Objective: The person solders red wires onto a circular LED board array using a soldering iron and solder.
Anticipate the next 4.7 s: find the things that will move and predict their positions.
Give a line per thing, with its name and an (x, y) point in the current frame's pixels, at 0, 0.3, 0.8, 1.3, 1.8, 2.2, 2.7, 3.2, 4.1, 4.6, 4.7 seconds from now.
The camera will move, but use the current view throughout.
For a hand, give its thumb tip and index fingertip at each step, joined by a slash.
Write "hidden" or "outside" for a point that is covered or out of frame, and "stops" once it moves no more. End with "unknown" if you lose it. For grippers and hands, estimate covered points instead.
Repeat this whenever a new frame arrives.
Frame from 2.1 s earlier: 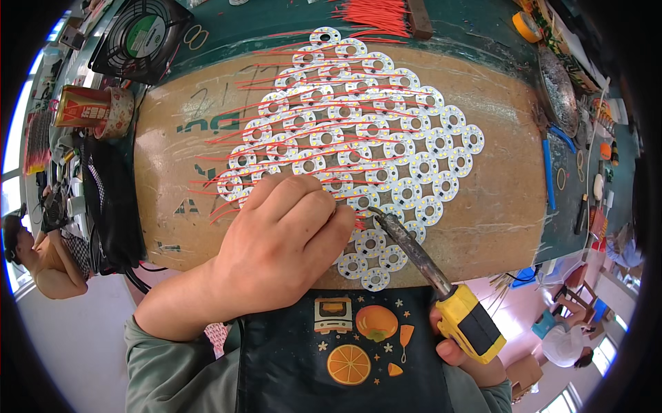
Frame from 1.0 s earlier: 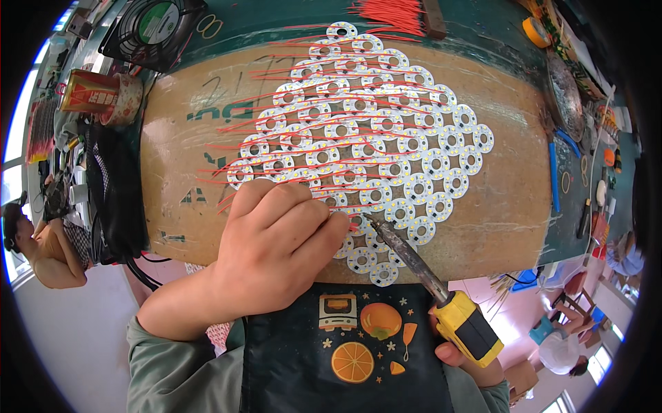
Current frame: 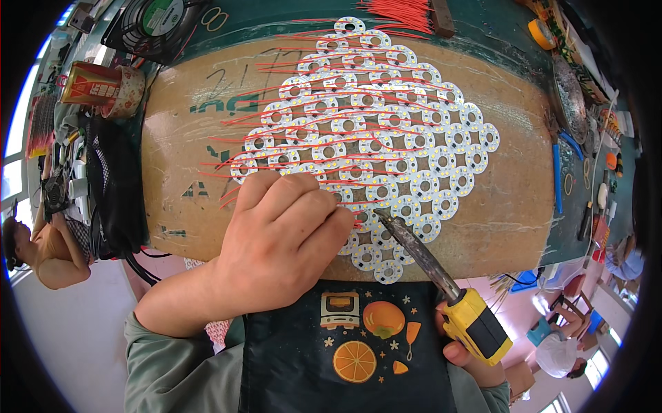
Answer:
yellow soldering iron: (460, 304) (459, 309) (455, 308) (456, 309) (460, 311) (448, 311) (443, 310) (451, 310) (443, 314) (455, 314) (462, 315)
small bunch of red wires: (358, 222) (362, 239) (363, 238) (356, 243) (350, 248) (341, 253) (340, 248) (338, 243) (338, 258) stops
left hand: (321, 233)/(345, 215) (327, 257)/(347, 235) (329, 258)/(347, 230) unknown
right hand: (436, 355)/(434, 314) (432, 359)/(432, 321) (430, 357)/(435, 321) (430, 360)/(433, 322) (434, 361)/(432, 321) (426, 364)/(426, 322) (426, 363)/(424, 318) (431, 360)/(428, 321) (427, 364)/(424, 323) (432, 363)/(432, 330) (441, 363)/(437, 331)

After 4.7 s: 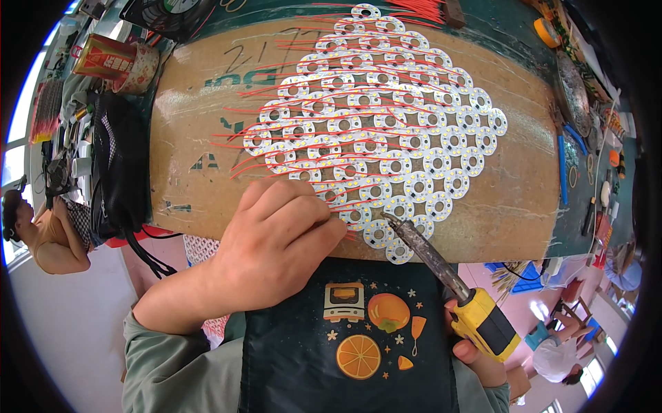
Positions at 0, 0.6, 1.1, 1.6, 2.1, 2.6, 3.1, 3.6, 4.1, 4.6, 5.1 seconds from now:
yellow soldering iron: (470, 303) (464, 309) (458, 309) (455, 311) (463, 316) (458, 321) (454, 320) (467, 321) (460, 331) (457, 330) (475, 323)
small bunch of red wires: (351, 235) (372, 239) (373, 238) (373, 237) (372, 237) (378, 248) (377, 246) (386, 247) (396, 256) (395, 255) hidden
left hand: (320, 240)/(339, 228) (333, 251)/(360, 234) (340, 249)/(362, 233) (339, 248)/(365, 232) (337, 249)/(362, 234) (344, 268)/(366, 246) (342, 268)/(364, 245) (353, 265)/(372, 246) (363, 277)/(385, 256) stops
right hand: (448, 352)/(444, 320) (444, 355)/(444, 318) (435, 355)/(441, 317) (429, 356)/(442, 316) (433, 362)/(446, 317) (436, 362)/(446, 322) (431, 360)/(445, 321) (445, 364)/(448, 328) (434, 369)/(447, 330) (432, 367)/(448, 328) (451, 364)/(454, 333)

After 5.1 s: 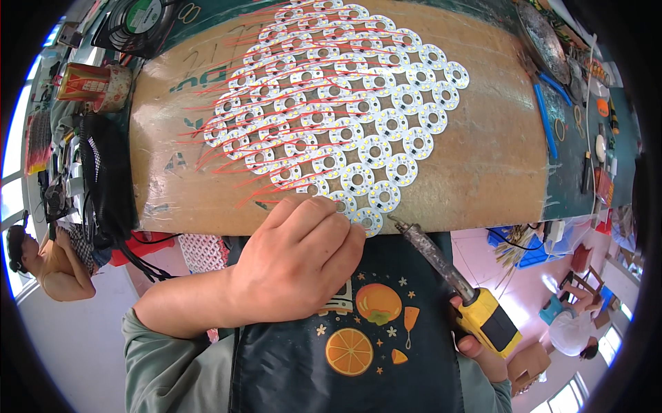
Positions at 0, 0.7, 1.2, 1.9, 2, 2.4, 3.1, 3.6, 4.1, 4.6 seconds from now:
yellow soldering iron: (474, 303) (493, 261) (488, 254) (485, 254) (485, 254) (486, 253) (478, 254) (477, 260) (477, 282) (459, 300)
small bunch of red wires: hidden hidden hidden outside outside outside outside outside (353, 155) (361, 235)
left hand: (334, 255)/(354, 230) outside outside outside outside outside outside outside (303, 165)/(325, 148) (323, 246)/(348, 222)
right hand: (452, 349)/(453, 315) (472, 324)/(467, 262) (473, 310)/(461, 290) (468, 310)/(460, 296) (467, 311)/(460, 298) (469, 311)/(461, 297) (462, 309)/(456, 295) (459, 313)/(456, 299) (456, 334)/(451, 305) (436, 347)/(440, 303)

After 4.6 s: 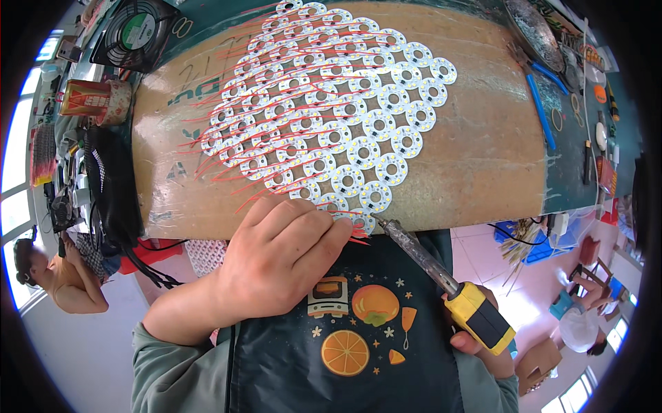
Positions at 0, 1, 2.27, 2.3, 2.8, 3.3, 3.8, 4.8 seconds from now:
yellow soldering iron: (461, 297) (464, 289) (454, 296) (455, 296) (459, 295) (467, 278) (459, 269) (458, 271)
small bunch of red wires: (357, 235) (352, 204) (353, 237) (354, 237) (356, 236) (340, 210) (349, 190) (349, 189)
left hand: (321, 248)/(343, 223) (321, 213)/(333, 197) (316, 254)/(339, 222) (316, 254)/(340, 222) (317, 255)/(340, 223) (306, 215)/(325, 191) (325, 223)/(334, 179) (314, 215)/(334, 181)
right hand: (440, 345)/(443, 301) (439, 342)/(448, 298) (434, 343)/(443, 298) (434, 343)/(442, 298) (436, 347)/(442, 302) (442, 332)/(441, 293) (437, 327)/(436, 283) (432, 328)/(438, 280)

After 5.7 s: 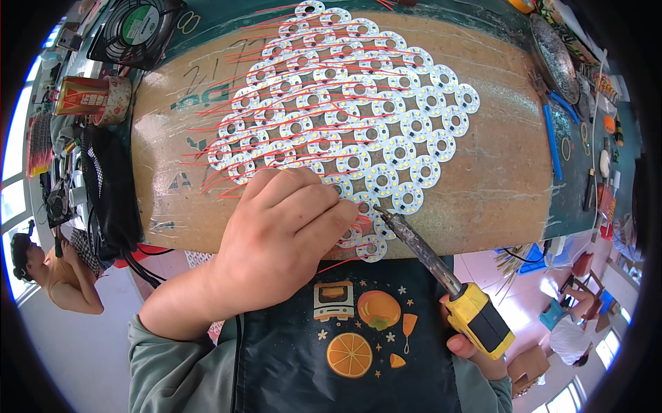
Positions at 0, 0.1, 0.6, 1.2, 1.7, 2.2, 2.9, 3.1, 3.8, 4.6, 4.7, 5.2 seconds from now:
small bunch of red wires: (361, 222) (361, 223) (361, 230) (361, 230) (379, 265) (381, 233) (381, 229) (381, 228) (361, 234) (361, 212) (367, 214) (341, 226)
left hand: (323, 235)/(346, 207) (325, 241)/(348, 210) (333, 249)/(351, 216) (331, 248)/(348, 216) (331, 252)/(361, 232) (343, 248)/(368, 221) (343, 245)/(370, 217) (344, 246)/(369, 216) (321, 252)/(351, 227) (331, 214)/(354, 198) (334, 214)/(359, 198) (311, 247)/(331, 216)

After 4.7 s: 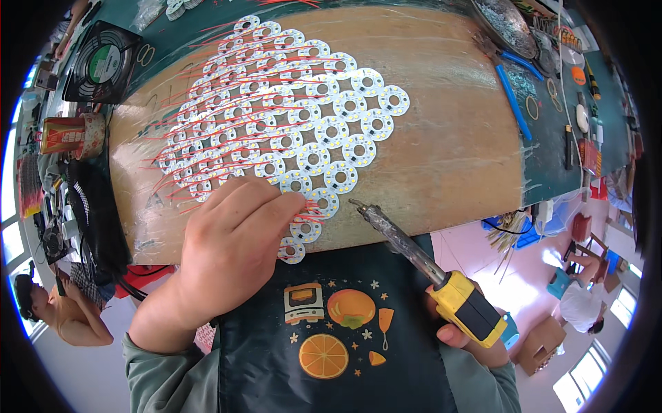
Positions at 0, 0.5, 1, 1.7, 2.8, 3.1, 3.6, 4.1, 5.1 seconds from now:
yellow soldering iron: (447, 286) (435, 283) (441, 286) (393, 179) (447, 280) (445, 287) (439, 287) (438, 288) (442, 274)
small bunch of red wires: (309, 212) (288, 227) (311, 251) (356, 292) (322, 232) (325, 230) (328, 225) stops
left hand: (280, 216)/(296, 198) (266, 251)/(274, 219) (279, 252)/(292, 234) (328, 282)/(346, 267) (291, 241)/(311, 217) (290, 237)/(312, 217) stops
right hand: (429, 338)/(427, 293) (417, 337)/(421, 289) (421, 340)/(424, 293) (358, 286)/(362, 256) (422, 338)/(419, 293) (420, 339)/(422, 295) (417, 338)/(420, 298) (418, 335)/(422, 298) (419, 326)/(419, 295)

